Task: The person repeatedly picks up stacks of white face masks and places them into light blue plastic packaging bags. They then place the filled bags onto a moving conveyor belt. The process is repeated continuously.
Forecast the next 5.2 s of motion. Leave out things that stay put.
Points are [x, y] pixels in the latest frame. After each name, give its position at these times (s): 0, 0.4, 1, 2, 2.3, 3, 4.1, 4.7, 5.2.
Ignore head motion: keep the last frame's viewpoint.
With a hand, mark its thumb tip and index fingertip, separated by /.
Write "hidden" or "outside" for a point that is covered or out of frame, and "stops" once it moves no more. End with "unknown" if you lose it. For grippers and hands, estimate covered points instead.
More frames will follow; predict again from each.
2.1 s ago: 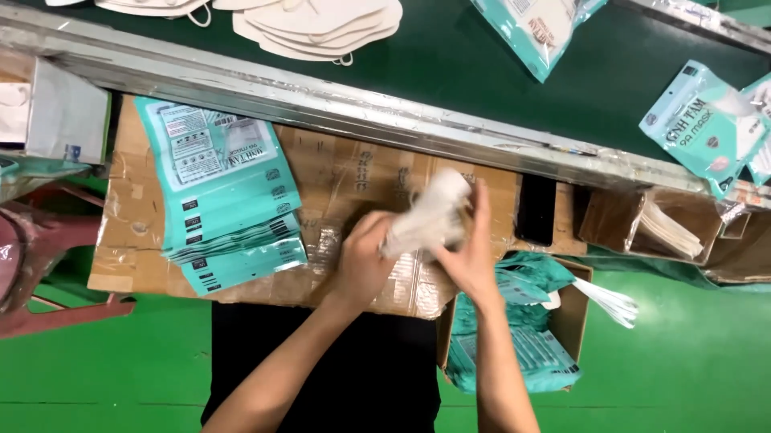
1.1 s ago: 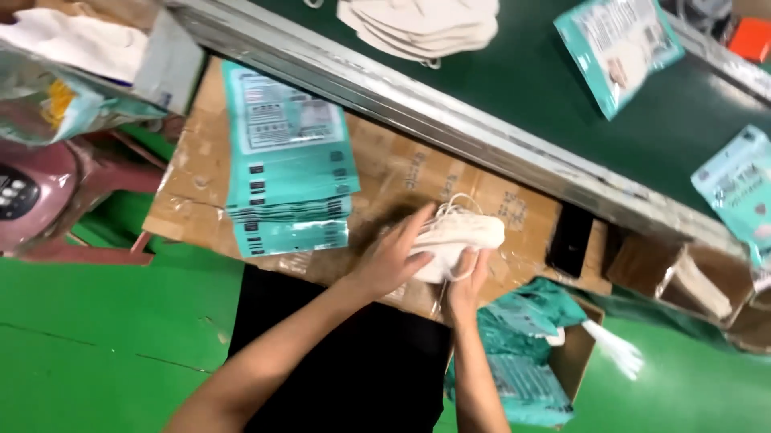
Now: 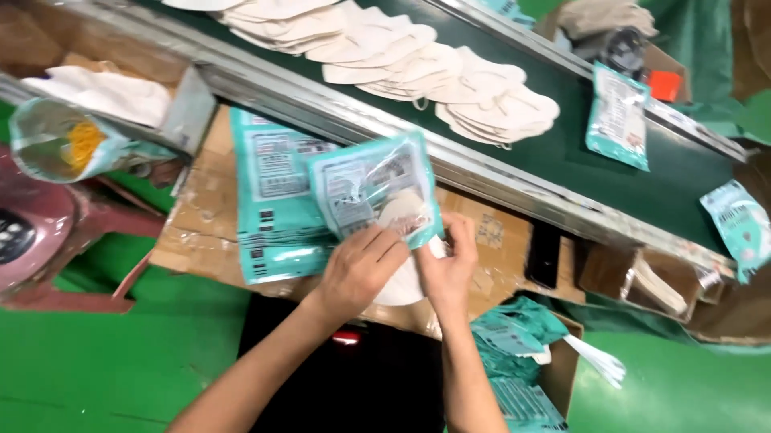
stack of white face masks: [404, 247] [446, 242] [424, 246] [444, 301] [451, 301] [580, 275] hidden hidden hidden
light blue mask bag: [373, 190] [414, 205] [405, 241] [421, 299] [426, 301] [524, 278] [727, 204] stops
stack of white face masks: [496, 106] [496, 106] [496, 106] [496, 106] [496, 106] [496, 106] [462, 266] [439, 248] [411, 218]
light blue mask bag: [277, 180] [277, 180] [277, 180] [277, 180] [277, 180] [277, 180] [277, 180] [277, 180] [286, 165]
left hand: [391, 252]/[393, 241] [429, 248]/[415, 224] [453, 310]/[458, 308] [427, 250]/[431, 246] [455, 261]/[456, 255] [597, 244]/[591, 231] [430, 287]/[438, 229] [423, 271]/[411, 216] [295, 199]/[301, 197]
right hand: [418, 232]/[430, 226] [464, 240]/[484, 229] [454, 259]/[457, 244] [496, 262]/[491, 260] [487, 268]/[484, 263] [612, 261]/[615, 263] [443, 289]/[506, 237] [444, 267]/[456, 245] [435, 217]/[430, 203]

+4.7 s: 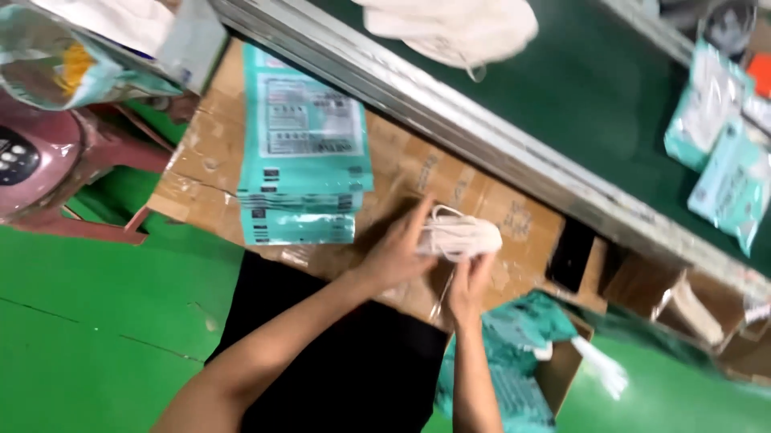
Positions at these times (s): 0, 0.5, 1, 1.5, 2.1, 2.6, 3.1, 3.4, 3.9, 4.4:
stack of white face masks: [458, 236] [430, 199] [346, 189] [422, 228] [450, 226] [460, 262] [471, 305] [478, 316] [532, 281] hidden
light blue mask bag: [306, 123] [301, 120] [293, 114] [416, 168] [423, 158] [454, 235] [520, 291] [529, 314] [582, 281] outside
stack of white face masks: hidden hidden hidden hidden hidden [443, 13] [443, 13] [443, 13] [443, 13] [489, 133]
left hand: [437, 258]/[433, 196] [309, 160]/[315, 158] [332, 162]/[329, 152] [403, 222]/[413, 209] [424, 224]/[418, 208] [462, 300]/[477, 275] [417, 247]/[419, 237] [437, 260]/[439, 252] [505, 238]/[511, 207] [503, 160]/[529, 146]
right hand: [460, 254]/[476, 233] [459, 200]/[456, 184] [381, 177]/[374, 162] [432, 221]/[450, 213] [458, 248]/[463, 232] [466, 264]/[479, 255] [528, 274]/[533, 267] [524, 281]/[527, 281] [552, 259]/[557, 257] [550, 233]/[612, 204]

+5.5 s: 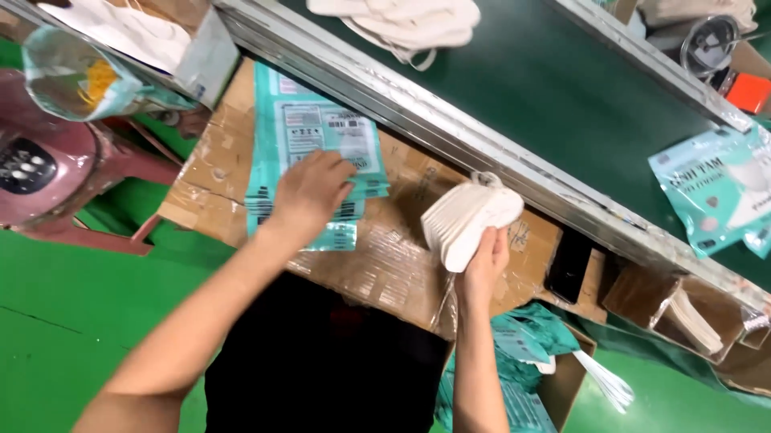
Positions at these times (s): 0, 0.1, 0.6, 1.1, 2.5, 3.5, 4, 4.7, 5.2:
stack of white face masks: [470, 223] [438, 212] [384, 234] [423, 254] [434, 290] hidden hidden hidden hidden
light blue mask bag: [319, 138] [315, 138] [354, 169] [419, 185] [403, 260] [523, 249] [731, 218] stops
stack of white face masks: [404, 22] [404, 22] [404, 22] [404, 22] [404, 22] [404, 22] [443, 174] [419, 257] [451, 232]
light blue mask bag: hidden hidden hidden [306, 153] [306, 153] [306, 153] [306, 153] [306, 153] [332, 148]
left hand: [349, 191]/[353, 179] [329, 179]/[330, 176] [357, 198]/[356, 196] [400, 234]/[394, 214] [360, 251]/[367, 234] [493, 192]/[501, 142] [454, 206]/[499, 196] [429, 284]/[422, 215] [357, 198]/[357, 184]
right hand: [490, 228]/[493, 207] [468, 212]/[468, 190] [399, 215]/[401, 217] [447, 243]/[460, 227] [516, 294]/[531, 281] [578, 251]/[586, 259] [515, 243]/[562, 217] [426, 284]/[471, 238] [476, 238]/[480, 219]

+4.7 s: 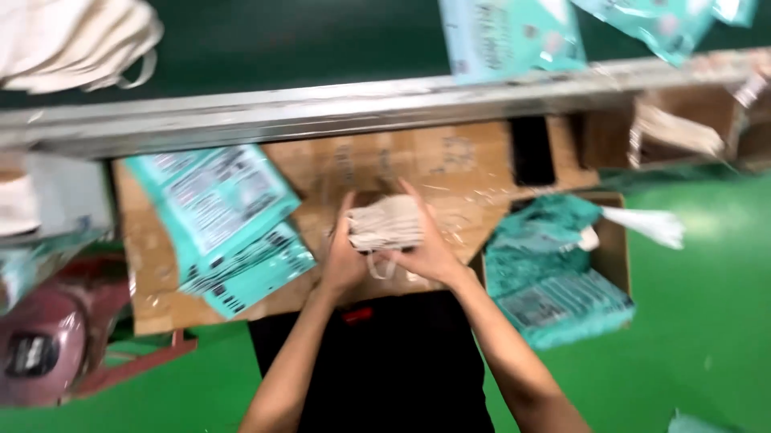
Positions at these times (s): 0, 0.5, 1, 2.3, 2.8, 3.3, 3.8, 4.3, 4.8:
stack of white face masks: [385, 225] [403, 185] [309, 212] [373, 164] [378, 236] [390, 269] hidden hidden hidden
light blue mask bag: [217, 202] [231, 179] [235, 183] [337, 176] [370, 241] [382, 269] [440, 156] [555, 17] [555, 17]
stack of white face masks: [78, 42] [78, 42] [78, 42] [78, 42] [78, 42] [78, 42] [78, 42] [331, 174] [343, 229]
left hand: [394, 252]/[352, 192] [262, 219]/[256, 207] [254, 219]/[253, 201] [414, 287]/[412, 275] [306, 265]/[303, 250] [333, 277]/[330, 270] [343, 158]/[282, 91] [376, 165]/[389, 146] [379, 247]/[332, 174]
right hand: [385, 255]/[405, 190] [414, 184]/[412, 163] [307, 200]/[310, 187] [394, 216]/[387, 211] [432, 221]/[437, 196] [433, 221]/[432, 220] [469, 155]/[478, 158] [418, 184]/[438, 121] [374, 242]/[401, 171]

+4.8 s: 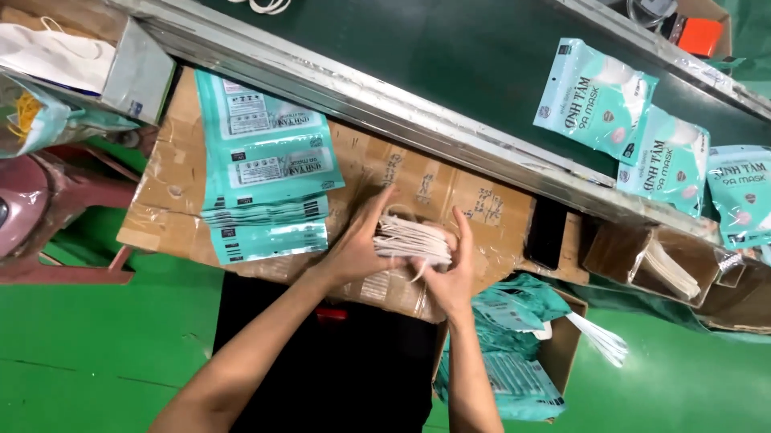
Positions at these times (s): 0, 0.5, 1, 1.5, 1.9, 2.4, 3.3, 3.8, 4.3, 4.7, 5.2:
stack of white face masks: [413, 241] [436, 219] [349, 181] [369, 236] [409, 244] [407, 220] [403, 250] [401, 274] [409, 282] [430, 268] hidden
light blue mask bag: [267, 138] [267, 138] [252, 132] [310, 174] [407, 159] [367, 176] [368, 232] [415, 261] [427, 276] [457, 270] outside
stack of white face masks: outside outside outside outside outside outside outside outside outside outside [355, 6]
left hand: [407, 268]/[393, 188] [333, 193]/[338, 181] [269, 141]/[275, 137] [329, 213]/[330, 204] [382, 246]/[370, 217] [385, 236]/[380, 217] [377, 270]/[384, 244] [370, 233]/[367, 228] [384, 246]/[383, 240] [420, 236]/[417, 222] [364, 21]/outside
right hand: [404, 262]/[450, 209] [453, 219]/[455, 203] [376, 172]/[367, 152] [387, 222]/[388, 209] [426, 228]/[435, 217] [426, 246]/[437, 229] [427, 251]/[444, 239] [483, 246]/[492, 233] [470, 240]/[471, 241] [470, 239]/[473, 233] [655, 153]/[706, 140]

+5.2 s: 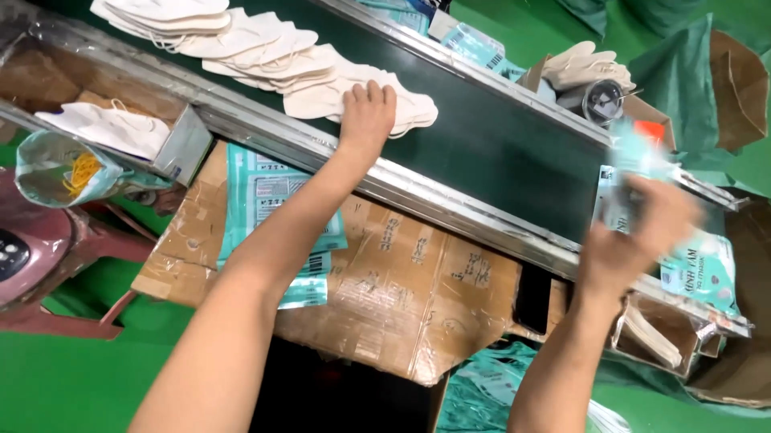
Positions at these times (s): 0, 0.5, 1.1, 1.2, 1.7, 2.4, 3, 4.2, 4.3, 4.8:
light blue mask bag: [636, 162] [535, 204] stops
stack of white face masks: [373, 102] [461, 284] [415, 306] [417, 299] [400, 267] [374, 277] [397, 259] [409, 333] [420, 329] [418, 318]
light blue mask bag: [275, 202] [275, 202] [275, 202] [275, 202] [293, 211] [325, 213] [367, 195] [422, 311] [428, 305] [427, 293]
left hand: [379, 114]/[379, 92] [423, 309]/[423, 239] [404, 328]/[393, 258] [402, 318]/[398, 267] [311, 254]/[311, 250] [356, 275]/[361, 262] [381, 264]/[382, 255] [388, 285]/[387, 287] [395, 289]/[394, 286] [413, 292]/[412, 278]
right hand: [595, 205]/[626, 193] [447, 304]/[466, 272] [402, 320]/[455, 274] [410, 318]/[445, 282] [423, 266]/[419, 249] [384, 272]/[397, 268] [420, 289]/[414, 279] [484, 294]/[484, 291] [478, 293]/[478, 293] [449, 298]/[454, 286]

